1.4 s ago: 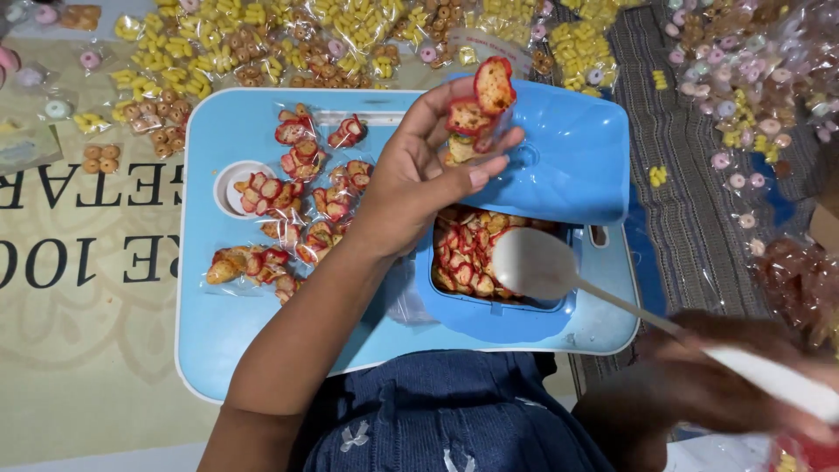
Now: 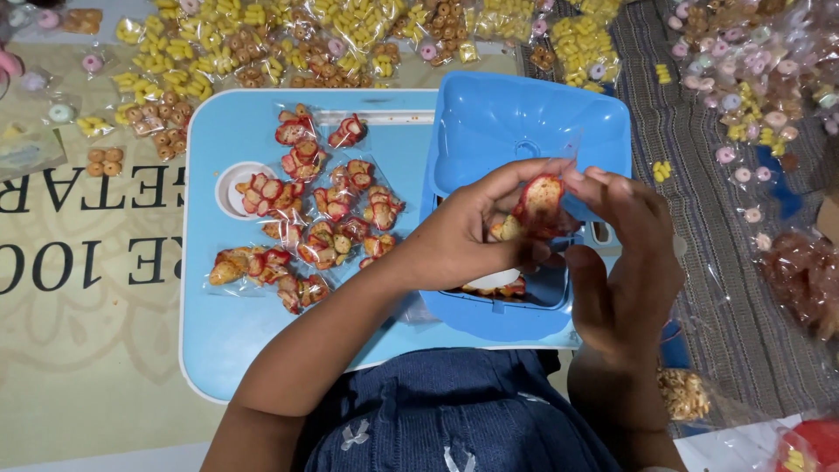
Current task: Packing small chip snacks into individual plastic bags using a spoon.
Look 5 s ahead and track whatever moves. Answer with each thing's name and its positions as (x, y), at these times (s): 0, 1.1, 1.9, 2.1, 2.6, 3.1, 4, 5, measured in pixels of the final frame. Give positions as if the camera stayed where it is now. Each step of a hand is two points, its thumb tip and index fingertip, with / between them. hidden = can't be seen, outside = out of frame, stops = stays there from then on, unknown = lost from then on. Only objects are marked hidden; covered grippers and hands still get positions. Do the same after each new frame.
white plastic spoon: (501, 279) (501, 279) (501, 279) (501, 279) (501, 279) (501, 279) (594, 281) (555, 264)
small clear bag of red-edged chips: (535, 207) (513, 217) (532, 209) (529, 206) (523, 206) (496, 194) (408, 109) (425, 135)
left hand: (530, 255)/(564, 163) (533, 254)/(562, 188) (536, 223)/(554, 186) (531, 211)/(539, 202) (523, 212)/(537, 200) (491, 170)/(498, 176) (396, 105)/(386, 44) (471, 161)/(453, 65)
right hand: (569, 239)/(610, 187) (555, 239)/(603, 174) (581, 203)/(661, 161) (579, 222)/(657, 161) (545, 222)/(604, 167) (599, 236)/(642, 201) (705, 326)/(736, 301) (672, 282)/(690, 258)

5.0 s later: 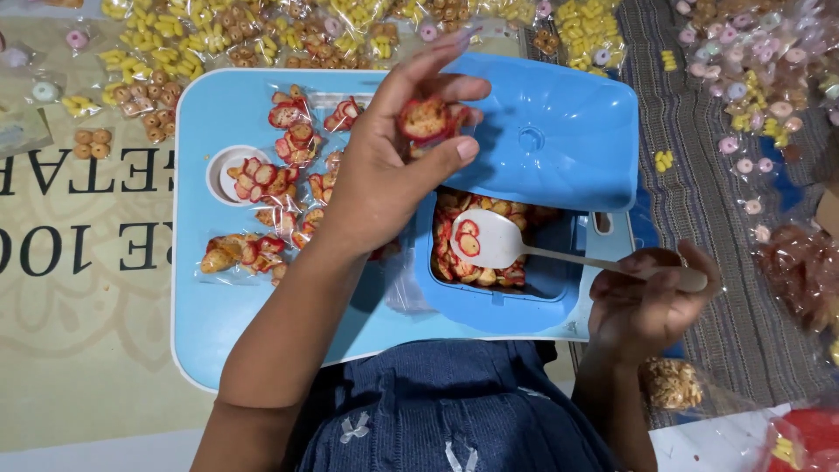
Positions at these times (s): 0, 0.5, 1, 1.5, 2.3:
white plastic spoon: (557, 256) (673, 276) (688, 227) (598, 274) (549, 239)
small clear bag of red-edged chips: (427, 121) (472, 156) (507, 214) (439, 118) (482, 192)
red-edged chip: (468, 237) (563, 233) (533, 205) hidden hidden
left hand: (475, 149)/(458, 46) (506, 203)/(507, 92) (517, 279)/(551, 168) (469, 172)/(467, 71) (515, 227)/(502, 189)
right hand: (676, 275)/(695, 250) (809, 301)/(798, 323) (800, 346)/outside (746, 303)/(779, 273) (549, 258)/(612, 164)

